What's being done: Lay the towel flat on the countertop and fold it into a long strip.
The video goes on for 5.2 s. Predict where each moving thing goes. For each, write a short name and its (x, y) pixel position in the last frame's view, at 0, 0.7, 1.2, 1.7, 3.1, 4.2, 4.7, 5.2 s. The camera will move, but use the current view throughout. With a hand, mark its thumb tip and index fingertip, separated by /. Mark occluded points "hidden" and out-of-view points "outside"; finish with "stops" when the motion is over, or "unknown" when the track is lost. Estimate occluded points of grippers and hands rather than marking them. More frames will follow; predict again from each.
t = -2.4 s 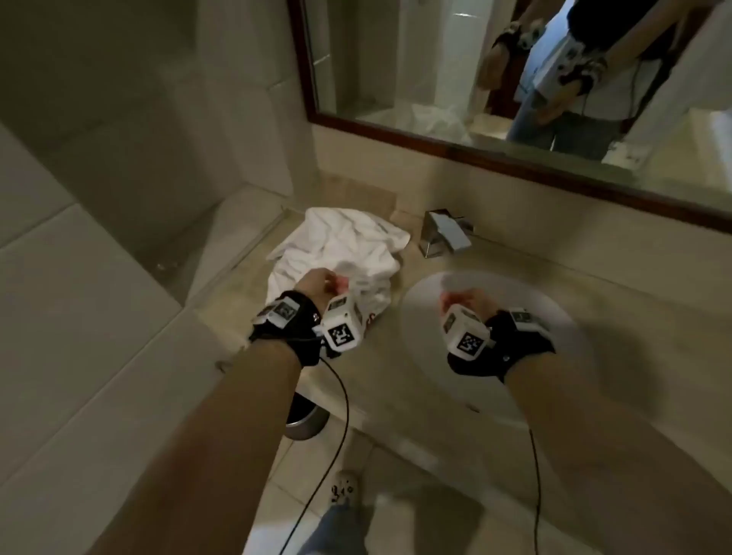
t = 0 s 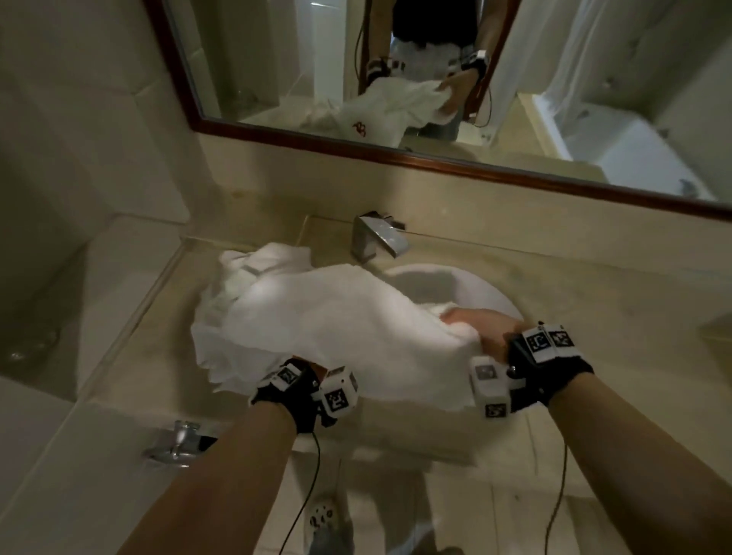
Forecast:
white towel with red flower logo: (349, 332) (590, 395) (641, 389) (623, 396) (624, 327) (654, 349) (652, 371) (662, 374)
left hand: (319, 360)/(314, 362) (562, 346)/(541, 350) (624, 371)/(619, 378) (572, 352)/(537, 337) (561, 263)/(548, 246) (582, 338)/(562, 346) (555, 360)/(530, 358) (562, 356)/(535, 346)
right hand: (431, 310)/(432, 322) (612, 375)/(598, 387) (701, 397)/(705, 405) (621, 342)/(621, 335) (650, 295)/(653, 282) (694, 353)/(697, 363) (702, 380)/(694, 388) outside

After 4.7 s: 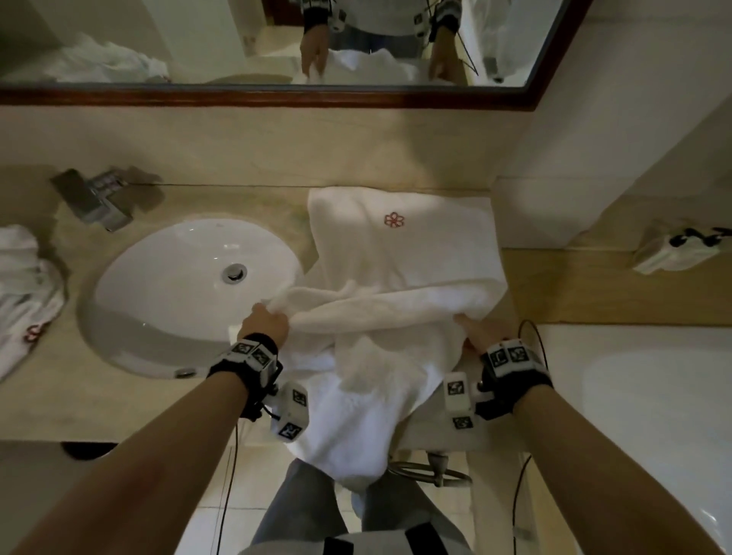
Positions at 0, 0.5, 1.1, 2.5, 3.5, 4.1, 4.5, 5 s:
white towel with red flower logo: (383, 315) (392, 317) (392, 310) (384, 317) (383, 344) (392, 356) (399, 350) (407, 338)
left hand: (280, 316)/(265, 316) (291, 310)/(267, 302) (369, 291)/(350, 259) (301, 303)/(286, 300) (295, 362)/(294, 358) (286, 399)/(276, 395) (315, 402)/(300, 365) (485, 372)/(503, 363)
right hand: (453, 315)/(461, 323) (498, 297)/(518, 297) (426, 264)/(456, 243) (471, 320)/(487, 311) (437, 445)/(440, 456) (510, 462)/(517, 480) (509, 472)/(514, 480) (511, 502)/(504, 503)

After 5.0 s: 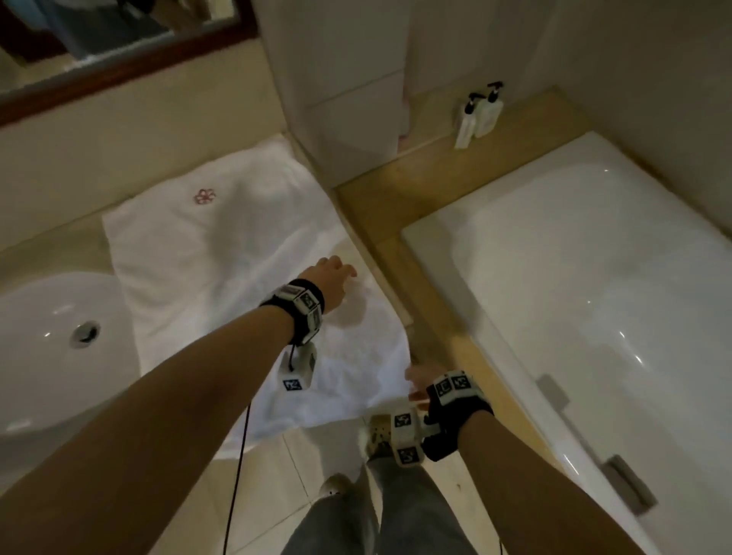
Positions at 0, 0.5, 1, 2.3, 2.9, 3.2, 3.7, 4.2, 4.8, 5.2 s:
white towel with red flower logo: (257, 292) (262, 306) (244, 309) (202, 317) (209, 311) (184, 299) (196, 314) (248, 289) (255, 269) (248, 288)
left hand: (338, 283)/(354, 269) (337, 251)/(352, 242) (309, 239)/(320, 228) (184, 259)/(172, 245) (207, 242)/(201, 219) (152, 214)/(160, 226) (128, 253)/(134, 266) (189, 232)/(197, 238) (209, 239)/(214, 248) (173, 250)/(183, 253)
right hand: (406, 372)/(408, 377) (398, 398)/(399, 412) (358, 418)/(356, 418) (239, 278)/(227, 283) (222, 187)/(225, 202) (122, 146)/(138, 141) (194, 218)/(216, 210) (277, 193)/(287, 189) (245, 142)/(254, 146) (238, 141)/(252, 148)

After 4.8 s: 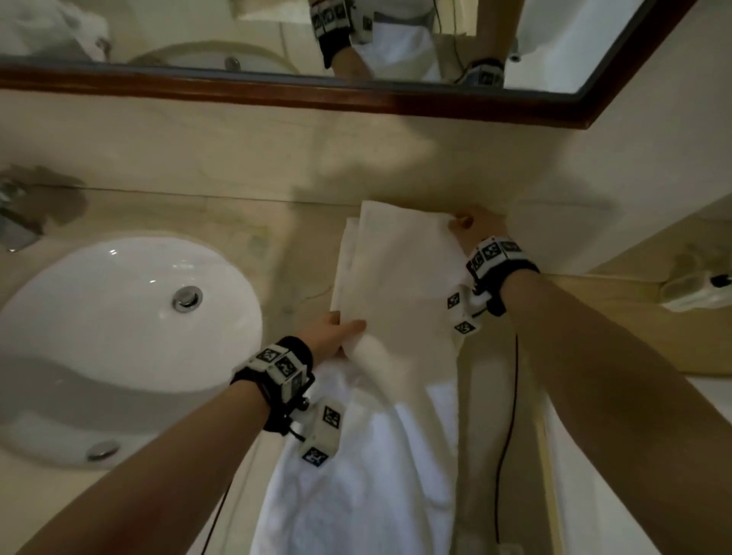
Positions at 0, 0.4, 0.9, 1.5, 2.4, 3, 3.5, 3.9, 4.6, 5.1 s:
white towel with red flower logo: (389, 372) (370, 388) (379, 383) (380, 373) (369, 408) (369, 418) (367, 407) (363, 409) (383, 348) (369, 338)
left hand: (366, 320)/(360, 321) (323, 312)/(328, 312) (383, 305)/(356, 280) (362, 230)/(346, 239) (321, 432)/(325, 420) (303, 522)/(279, 532) (296, 536)/(306, 509) (279, 478)/(251, 507) (363, 231)/(341, 225) (330, 221)/(333, 211)
right hand: (460, 217)/(462, 220) (452, 209)/(455, 217) (451, 226)/(481, 208) (458, 246)/(455, 263) (359, 334)/(373, 326) (333, 356)/(356, 308) (332, 355)/(356, 307) (364, 317)/(372, 304) (436, 230)/(443, 220) (424, 221)/(420, 216)

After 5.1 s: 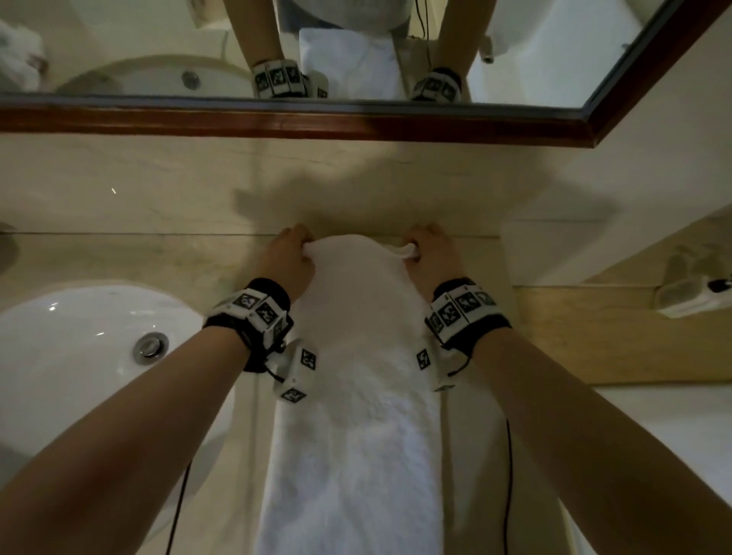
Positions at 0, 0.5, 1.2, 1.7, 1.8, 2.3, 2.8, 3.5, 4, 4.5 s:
white towel with red flower logo: (360, 389) (359, 410) (355, 416) (356, 428) (355, 428) (352, 436) (352, 457) (351, 476) (349, 506) (354, 511)
left hand: (307, 257)/(310, 244) (323, 279)/(319, 273) (312, 297)/(321, 277) (312, 309)/(315, 288) (312, 316)/(309, 290) (311, 322)/(310, 308) (311, 326)/(311, 300) (305, 349)/(308, 317) (311, 364)/(314, 332) (318, 383)/(314, 355)
right hand: (413, 251)/(408, 245) (410, 292)/(417, 292) (404, 300)/(397, 284) (405, 301)/(406, 289) (403, 303)/(402, 285) (399, 322)/(402, 313) (397, 321)/(402, 306) (398, 344)/(402, 321) (392, 366)/(400, 334) (392, 397)/(399, 367)

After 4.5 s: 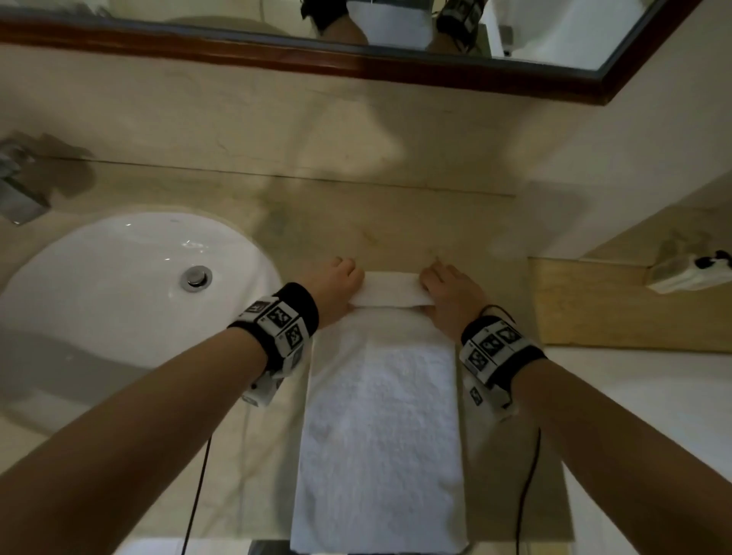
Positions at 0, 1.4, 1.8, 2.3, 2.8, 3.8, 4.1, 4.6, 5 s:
white towel with red flower logo: (383, 400) (381, 411) (383, 431) (378, 425) (377, 419) (381, 390) (378, 391) (379, 371) (381, 371)
left hand: (358, 296)/(354, 276) (350, 319)/(355, 286) (361, 364)/(348, 354) (361, 331)/(355, 303) (357, 327)/(355, 310) (360, 342)/(356, 311) (357, 354)/(350, 321) (351, 354)/(346, 327) (350, 372)/(345, 331)
right hand: (418, 315)/(425, 291) (415, 325)/(410, 298) (414, 367)/(421, 350) (415, 336)/(426, 314) (420, 338)/(427, 314) (422, 335)/(429, 312) (413, 361)/(421, 329) (406, 379)/(423, 366) (403, 385)/(413, 338)

